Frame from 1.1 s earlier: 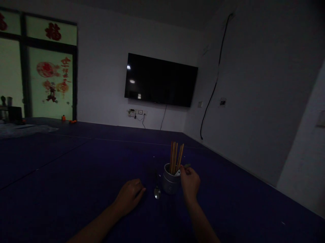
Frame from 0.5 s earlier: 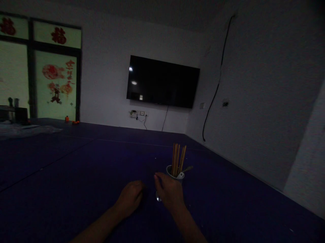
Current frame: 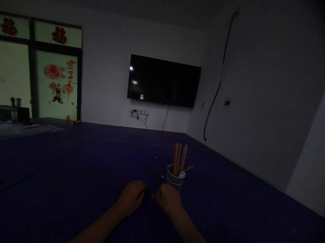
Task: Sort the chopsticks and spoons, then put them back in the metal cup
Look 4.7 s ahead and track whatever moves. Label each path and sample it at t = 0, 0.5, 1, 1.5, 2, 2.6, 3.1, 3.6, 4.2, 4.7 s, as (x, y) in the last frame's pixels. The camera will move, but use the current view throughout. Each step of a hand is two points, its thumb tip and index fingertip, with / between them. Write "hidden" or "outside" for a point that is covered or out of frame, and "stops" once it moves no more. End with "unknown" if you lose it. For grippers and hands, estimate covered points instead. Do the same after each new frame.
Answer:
metal spoon: (159, 187) (159, 188) (158, 186) (144, 174) (140, 184) (146, 188) (154, 179) (192, 170) (186, 169) (183, 171)
left hand: (141, 193)/(148, 192) (142, 192)/(149, 192) (142, 193)/(150, 192) (145, 184)/(147, 175) (143, 186)/(146, 187) (144, 189)/(146, 190) (142, 182)/(143, 185) (146, 185)/(138, 196) stops

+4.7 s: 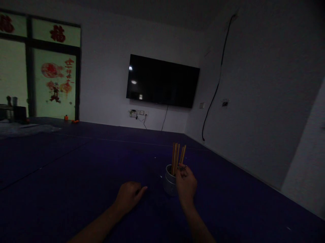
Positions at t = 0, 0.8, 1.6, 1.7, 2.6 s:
left hand: (146, 187)/(139, 197) (146, 187)/(138, 198) (145, 194)/(144, 199) (144, 193)/(143, 198) (146, 189)/(142, 196)
right hand: (178, 168)/(178, 165) (203, 172)/(199, 164) (143, 190)/(145, 199) (142, 190)/(145, 198) (168, 174)/(171, 166)

